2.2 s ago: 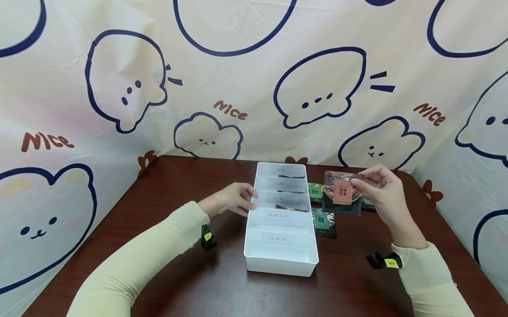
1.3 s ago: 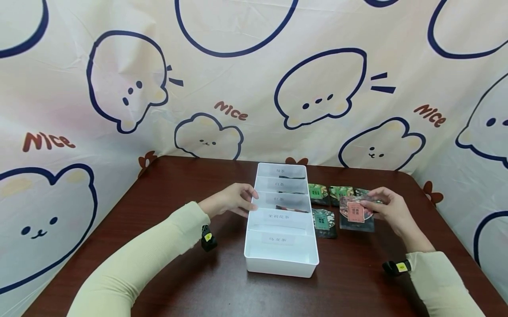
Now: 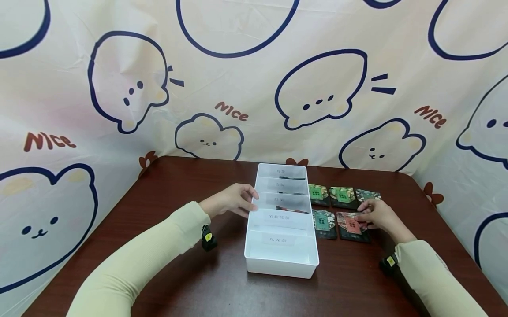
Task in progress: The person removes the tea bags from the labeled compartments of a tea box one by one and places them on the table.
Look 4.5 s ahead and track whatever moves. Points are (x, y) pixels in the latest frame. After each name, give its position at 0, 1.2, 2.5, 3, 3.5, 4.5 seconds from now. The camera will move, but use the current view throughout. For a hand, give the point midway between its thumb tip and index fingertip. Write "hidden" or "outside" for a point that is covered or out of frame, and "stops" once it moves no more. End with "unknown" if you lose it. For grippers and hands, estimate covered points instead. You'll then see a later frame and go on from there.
red tea bag packet: hidden hidden hidden (292, 209) (292, 208) (312, 189)
right hand: (351, 215) (350, 216) (299, 211) (299, 214) (301, 215) (322, 180)

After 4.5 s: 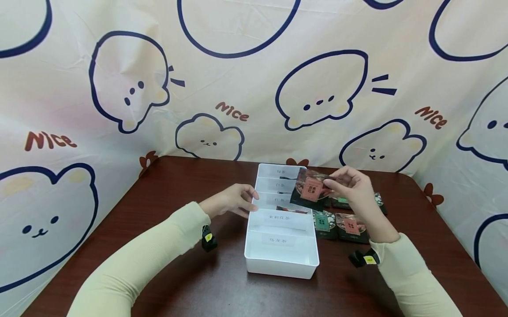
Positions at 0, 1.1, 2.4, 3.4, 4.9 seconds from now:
red tea bag packet: (312, 189) (376, 208) hidden (383, 230) (382, 230)
right hand: (323, 180) (383, 194) unknown

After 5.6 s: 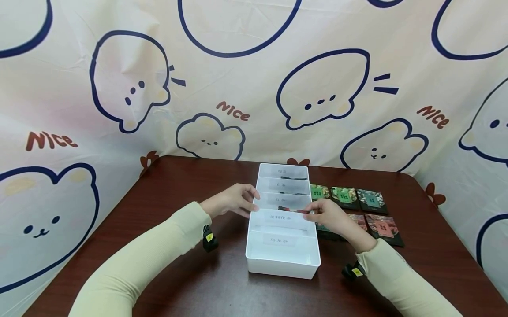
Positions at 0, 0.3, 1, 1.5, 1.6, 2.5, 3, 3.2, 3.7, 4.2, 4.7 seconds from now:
red tea bag packet: (293, 210) (297, 209) (318, 190) (340, 202) (341, 206) (335, 254) (333, 260) stops
right hand: (298, 216) (300, 215) (325, 190) (346, 192) (346, 196) (331, 239) (327, 247) (327, 249) stops

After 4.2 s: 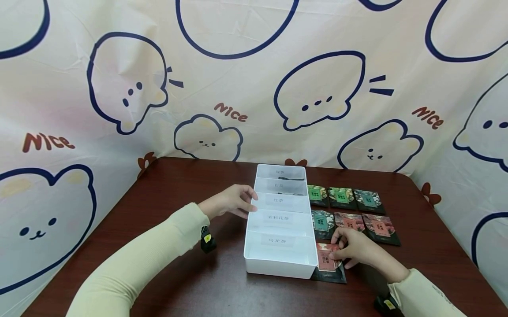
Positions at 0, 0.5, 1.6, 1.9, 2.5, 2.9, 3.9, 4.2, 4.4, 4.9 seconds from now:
white tea bag packet: hidden hidden (292, 194) (292, 194) (292, 194) (293, 191) (327, 181) (340, 193) (345, 209) (357, 247)
right hand: (325, 251) (325, 251) (318, 183) (301, 187) (293, 197) (295, 197) (331, 169) (344, 182) (348, 196) (353, 232)

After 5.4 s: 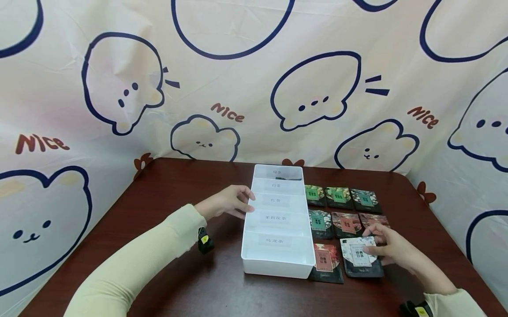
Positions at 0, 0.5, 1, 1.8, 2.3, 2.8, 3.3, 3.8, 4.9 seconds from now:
dark green tea bag packet: (287, 179) (287, 179) (287, 179) (287, 179) (287, 179) (287, 179) (288, 178) (288, 175) (352, 191)
right hand: (357, 242) (355, 249) (353, 250) (353, 244) (333, 185) (296, 175) (290, 182) (292, 178) (358, 182)

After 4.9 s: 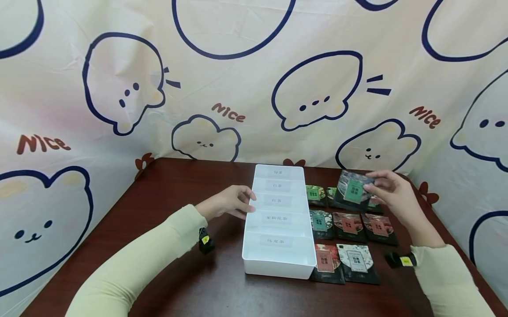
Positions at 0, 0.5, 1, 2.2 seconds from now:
dark green tea bag packet: (353, 191) (382, 238) (399, 261) hidden
right hand: (360, 182) (385, 224) (396, 246) unknown

